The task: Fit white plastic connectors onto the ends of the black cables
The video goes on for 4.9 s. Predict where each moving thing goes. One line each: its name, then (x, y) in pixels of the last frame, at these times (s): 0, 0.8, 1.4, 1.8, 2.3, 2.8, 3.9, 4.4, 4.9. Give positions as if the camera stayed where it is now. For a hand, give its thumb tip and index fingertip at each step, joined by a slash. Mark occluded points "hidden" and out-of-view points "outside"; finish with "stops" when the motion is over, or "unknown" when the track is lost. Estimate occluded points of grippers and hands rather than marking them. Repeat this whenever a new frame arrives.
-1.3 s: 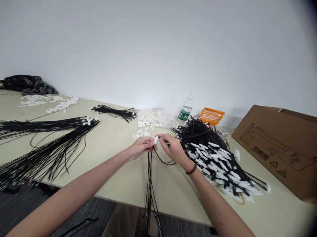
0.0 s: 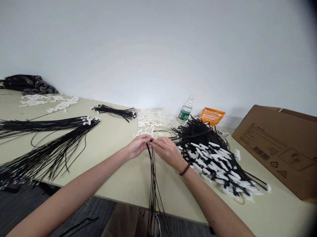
left hand: (152, 138)/(151, 139) (151, 136)/(151, 138) (151, 134)/(150, 136) (152, 135)/(150, 136) (153, 136)/(152, 139) (157, 143)/(156, 147) (151, 136)/(150, 137) stops

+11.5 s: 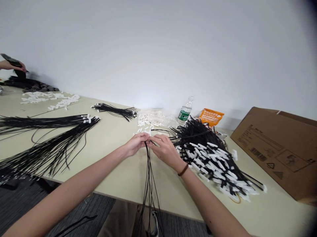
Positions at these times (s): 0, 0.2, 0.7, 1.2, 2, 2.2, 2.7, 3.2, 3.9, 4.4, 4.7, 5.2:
left hand: (151, 137)/(150, 138) (151, 136)/(149, 137) (149, 133)/(149, 136) (151, 135)/(151, 136) (151, 135)/(151, 136) (152, 135)/(151, 137) (152, 135)/(151, 137) (155, 140)/(154, 143) (156, 142)/(155, 145) stops
right hand: (153, 147)/(147, 146) (153, 146)/(147, 145) (192, 123)/(191, 121) (166, 135)/(164, 137) (166, 135)/(165, 139) (166, 135)/(166, 140) (166, 135)/(166, 139) (163, 137)/(163, 138) (161, 140)/(162, 143) stops

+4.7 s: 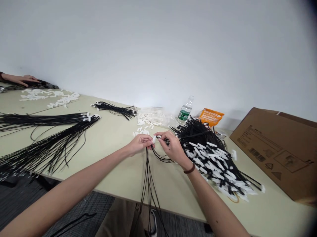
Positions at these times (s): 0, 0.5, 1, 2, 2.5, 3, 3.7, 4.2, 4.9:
left hand: (156, 143)/(155, 146) (155, 142)/(154, 145) (149, 134)/(148, 136) (152, 138)/(150, 138) (151, 134)/(149, 135) (149, 131)/(149, 133) (149, 132)/(148, 134) (150, 132)/(149, 134) (152, 136)/(152, 138)
right hand: (160, 140)/(162, 143) (160, 139)/(160, 142) (152, 145)/(146, 144) (152, 146)/(147, 146) (154, 143)/(148, 141) (189, 121)/(188, 118) (168, 133)/(165, 134) (167, 134)/(165, 134) (159, 139)/(156, 139)

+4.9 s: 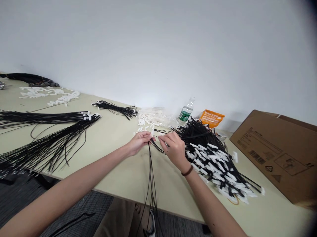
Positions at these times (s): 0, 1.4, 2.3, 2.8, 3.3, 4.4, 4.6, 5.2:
right hand: (161, 139)/(157, 139) (152, 147)/(149, 147) (189, 123)/(187, 123) (163, 137)/(162, 138) (163, 137)/(162, 139) (161, 139)/(159, 141) (161, 138)/(157, 137) (152, 146)/(148, 145)

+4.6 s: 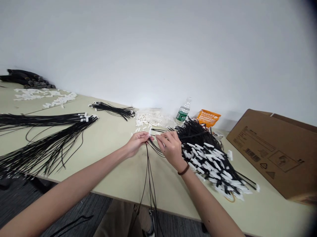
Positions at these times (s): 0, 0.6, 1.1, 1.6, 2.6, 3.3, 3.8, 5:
right hand: (158, 139)/(155, 138) (149, 146)/(145, 145) (150, 146)/(146, 145) (153, 142)/(148, 141) (161, 137)/(159, 136) (161, 137)/(158, 136) (161, 138)/(157, 136) (158, 140)/(156, 141)

